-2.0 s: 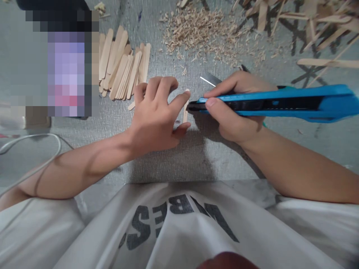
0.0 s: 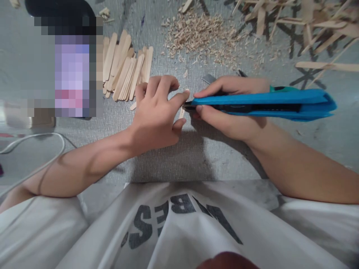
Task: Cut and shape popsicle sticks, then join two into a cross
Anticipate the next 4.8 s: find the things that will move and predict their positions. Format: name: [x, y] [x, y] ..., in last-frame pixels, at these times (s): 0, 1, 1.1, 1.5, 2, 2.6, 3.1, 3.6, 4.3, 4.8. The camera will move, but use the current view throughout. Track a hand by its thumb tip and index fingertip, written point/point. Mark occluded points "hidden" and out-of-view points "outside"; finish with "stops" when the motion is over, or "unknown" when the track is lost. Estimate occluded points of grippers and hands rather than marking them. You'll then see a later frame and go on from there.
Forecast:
blue utility knife: [259, 104] [257, 116] [256, 117] [259, 113] [259, 121] [237, 142] [230, 145] [262, 145] [268, 143] [282, 132]
wooden popsicle stick: [183, 107] [184, 107] [184, 107] [184, 107] [183, 109] [182, 108] [182, 106] [199, 93] [192, 95] [192, 95]
left hand: [182, 119]/[192, 97] [180, 119]/[189, 98] [179, 119]/[188, 98] [184, 120]/[188, 98] [204, 125]/[178, 103] [196, 121]/[180, 103] [185, 118]/[179, 103] [200, 117]/[183, 100] [213, 114]/[189, 114] [212, 115]/[187, 112]
right hand: [192, 106]/[191, 105] [200, 111]/[200, 109] [199, 110]/[200, 109] [200, 106]/[200, 106] [200, 111]/[203, 106] [192, 123]/[193, 120] [189, 122]/[188, 123] [208, 117]/[215, 113] [206, 119]/[209, 121] [216, 108]/[215, 112]

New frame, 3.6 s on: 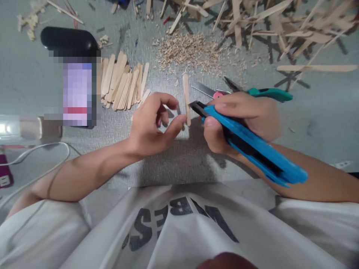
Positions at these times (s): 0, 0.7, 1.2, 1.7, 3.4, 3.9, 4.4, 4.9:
blue utility knife: [247, 143] [254, 140] [262, 129] [244, 143] [217, 145] [228, 142] [249, 132] [250, 133]
wooden popsicle stick: [187, 99] [181, 102] [181, 102] [179, 103] [174, 97] [174, 97] [177, 96] [172, 96]
left hand: [189, 120]/[175, 106] [199, 117]/[180, 118] [199, 118]/[179, 116] [180, 117]/[173, 118] [179, 112]/[170, 114] [183, 115]/[171, 113] [193, 113]/[173, 113] [181, 109]/[167, 109]
right hand: [197, 120]/[204, 116] [195, 122]/[199, 124] [199, 112]/[204, 115] [188, 126]/[207, 132] [176, 125]/[187, 122] [173, 123]/[190, 120] [187, 111]/[200, 116] [190, 121]/[199, 119]

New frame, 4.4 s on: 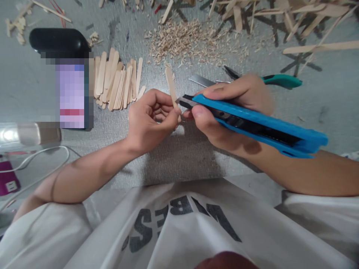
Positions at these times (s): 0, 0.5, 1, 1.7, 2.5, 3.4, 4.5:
blue utility knife: [251, 126] [253, 126] [192, 116] [177, 100] stops
wooden popsicle stick: [173, 91] [169, 92] [153, 87] [147, 91] [142, 123] [150, 101] [169, 107]
pink-handled folding knife: [208, 83] [208, 83] hidden hidden [216, 87] [197, 83] [185, 160]
left hand: [191, 108]/[171, 110] [178, 105]/[164, 106] [160, 101]/[154, 105] [153, 98]/[146, 98] [161, 156]/[144, 131] [160, 116]/[148, 111] [174, 124]/[164, 131]
right hand: [183, 106]/[198, 111] [188, 117]/[197, 114] [174, 103]/[169, 103] [180, 92]/[162, 86] [216, 91]/[216, 89] [193, 86]/[198, 89] [164, 128]/[188, 139]

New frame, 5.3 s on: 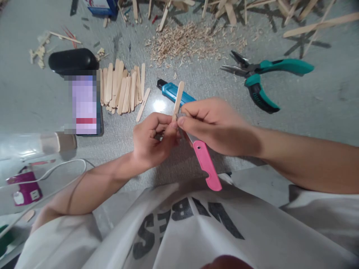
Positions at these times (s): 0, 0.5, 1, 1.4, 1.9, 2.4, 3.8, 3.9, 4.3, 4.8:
pink-handled folding knife: [201, 152] [212, 151] [202, 156] [197, 154] [205, 151] [208, 152] [198, 155] [199, 154] [197, 153] [204, 153]
left hand: [181, 122]/[176, 130] [185, 122]/[174, 134] [186, 122]/[176, 131] [187, 121]/[175, 132] [189, 125]/[174, 134] [186, 123]/[171, 129] [183, 117]/[169, 128] [184, 118]/[169, 128] [185, 118]/[171, 130] [194, 131]/[173, 135]
right hand: [175, 122]/[199, 132] [178, 124]/[203, 134] [175, 127]/[193, 140] [169, 126]/[189, 138] [173, 126]/[191, 141] [169, 126]/[193, 140] [173, 120]/[188, 142] [175, 120]/[190, 140] [176, 120]/[188, 139] [174, 124]/[191, 140]

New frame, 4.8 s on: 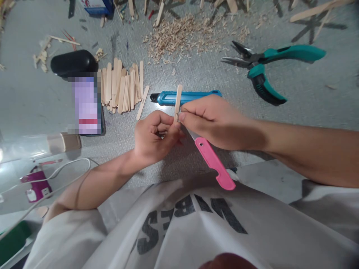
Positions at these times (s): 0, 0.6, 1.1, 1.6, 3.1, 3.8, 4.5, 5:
wooden popsicle stick: [178, 106] [177, 101] [175, 100] [177, 101] [179, 100] [181, 98] [182, 101] [179, 101]
pink-handled folding knife: [204, 149] [207, 148] [210, 147] [202, 148] [203, 140] [207, 147] [207, 150] [208, 148]
left hand: [193, 127]/[173, 132] [188, 116]/[170, 127] [185, 113]/[169, 126] [185, 114]/[170, 126] [185, 114]/[172, 125] [188, 112]/[169, 125] [188, 116]/[172, 129] [189, 116]/[172, 128]
right hand: [174, 120]/[191, 136] [161, 120]/[188, 139] [163, 113]/[192, 134] [167, 116]/[186, 137] [164, 104]/[189, 127] [173, 121]/[200, 130] [173, 124]/[204, 129] [171, 121]/[190, 137]

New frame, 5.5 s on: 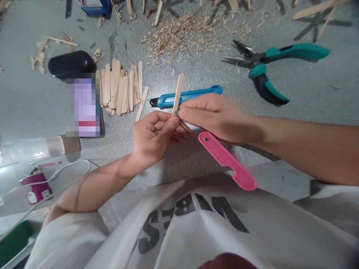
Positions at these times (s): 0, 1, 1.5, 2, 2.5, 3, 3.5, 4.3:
pink-handled folding knife: [212, 146] [205, 148] [211, 146] [214, 143] [212, 148] [210, 147] stops
left hand: [186, 111]/[175, 125] [184, 120]/[178, 128] [190, 117]/[175, 129] [184, 115]/[175, 126] [188, 117]/[175, 128] [183, 114]/[173, 127] [187, 118]/[175, 129] [185, 117]/[176, 127]
right hand: [165, 117]/[188, 132] [177, 120]/[195, 133] [163, 119]/[186, 139] [169, 111]/[199, 130] [167, 120]/[189, 136] [169, 115]/[193, 131] [168, 117]/[190, 133] [171, 120]/[187, 136]

